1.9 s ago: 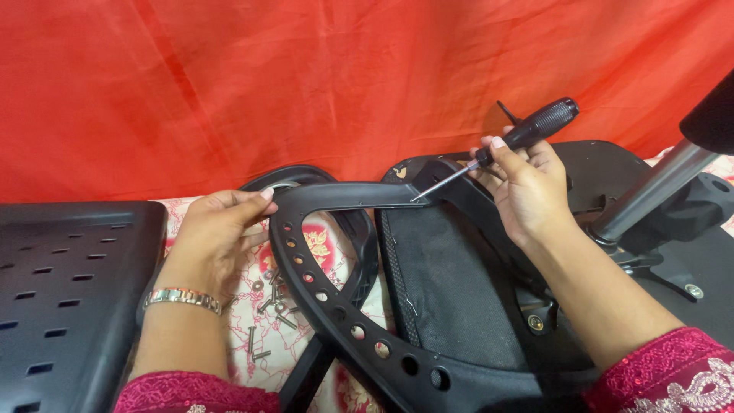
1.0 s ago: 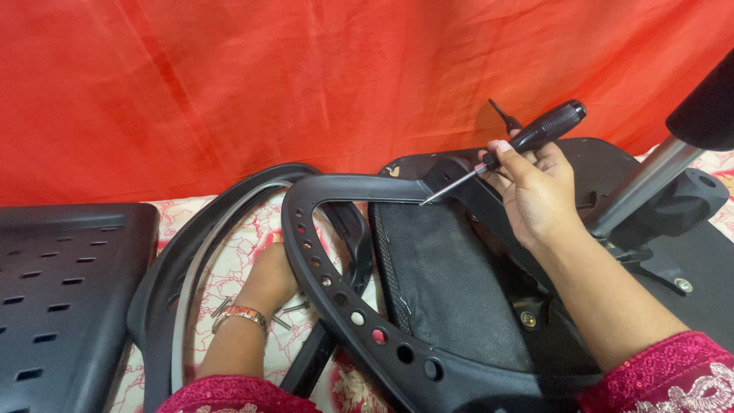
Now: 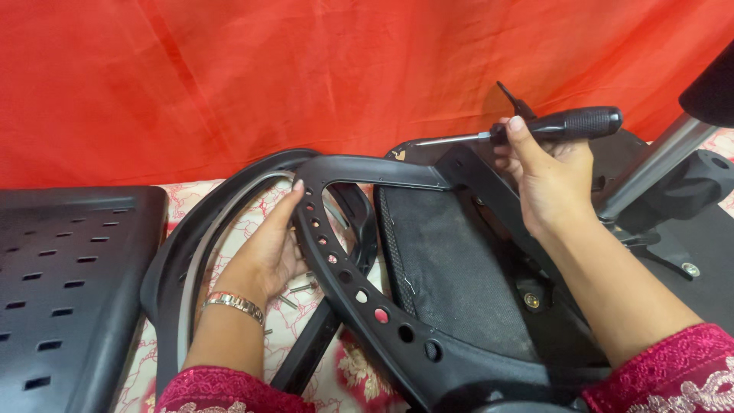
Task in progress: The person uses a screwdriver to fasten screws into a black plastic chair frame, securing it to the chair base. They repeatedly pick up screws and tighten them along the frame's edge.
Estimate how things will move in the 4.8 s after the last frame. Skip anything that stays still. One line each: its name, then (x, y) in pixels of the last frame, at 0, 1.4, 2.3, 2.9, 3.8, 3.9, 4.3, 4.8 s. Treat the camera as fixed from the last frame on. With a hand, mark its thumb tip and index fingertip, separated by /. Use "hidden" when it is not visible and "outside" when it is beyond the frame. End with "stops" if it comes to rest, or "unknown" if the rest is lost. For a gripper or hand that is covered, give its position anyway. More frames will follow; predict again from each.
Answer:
black-handled screwdriver: (533, 130) (599, 179) (655, 188) (650, 182) (644, 194) (645, 195) (641, 193) (646, 182)
black perforated armrest frame with mounting bar: (337, 268) (335, 272) (361, 242) (348, 234) (327, 236) (325, 237) (324, 236) (317, 232)
left hand: (298, 185)/(326, 208) (252, 197)/(261, 194) (454, 250)/(428, 233) (433, 253)/(428, 246) (505, 260)/(499, 247) stops
right hand: (514, 123)/(519, 124) (614, 160)/(603, 162) (649, 175)/(669, 167) (638, 167)/(668, 155) (624, 187)/(657, 172) (620, 186)/(672, 172) (610, 191)/(666, 173) (620, 176)/(663, 164)

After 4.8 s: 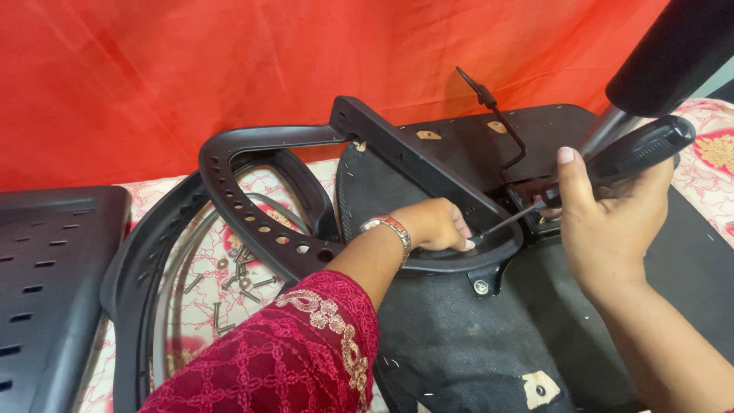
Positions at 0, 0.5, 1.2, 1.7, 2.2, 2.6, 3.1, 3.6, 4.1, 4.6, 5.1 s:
black-handled screwdriver: (596, 171) (590, 181) (593, 180) (596, 180) (579, 165) (553, 161) (566, 170) (574, 170) (581, 168) (581, 175) (578, 169)
right hand: (570, 165)/(615, 152) (566, 166)/(617, 145) (555, 173)/(608, 157) (558, 185)/(597, 163) (535, 185)/(567, 160) (530, 185)/(551, 156) (530, 192)/(555, 163) (539, 184)/(548, 172) (553, 193)/(565, 162) (550, 204)/(568, 163) (544, 194)/(553, 156)

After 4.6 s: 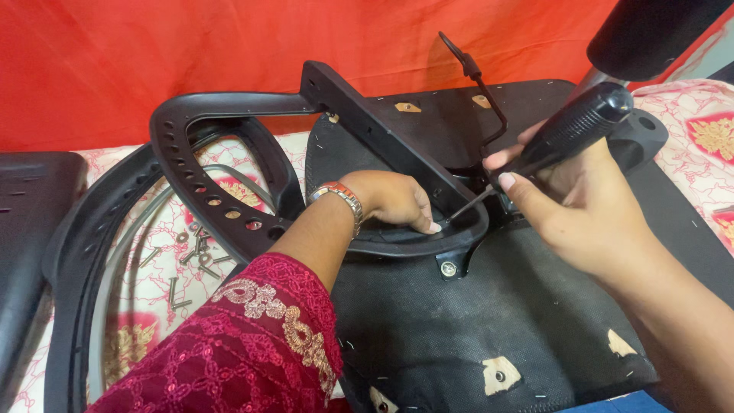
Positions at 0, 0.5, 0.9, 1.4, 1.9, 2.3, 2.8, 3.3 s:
black-handled screwdriver: (541, 149) (541, 144) (545, 142) (532, 139) (534, 133) (535, 137) (532, 137) (533, 129)
right hand: (507, 181)/(529, 137) (504, 170)/(516, 130) (506, 162)/(516, 140) (486, 169)/(498, 144) (488, 150)/(511, 122) (491, 167)/(509, 130) (487, 169)/(508, 129) (508, 163)/(516, 117)

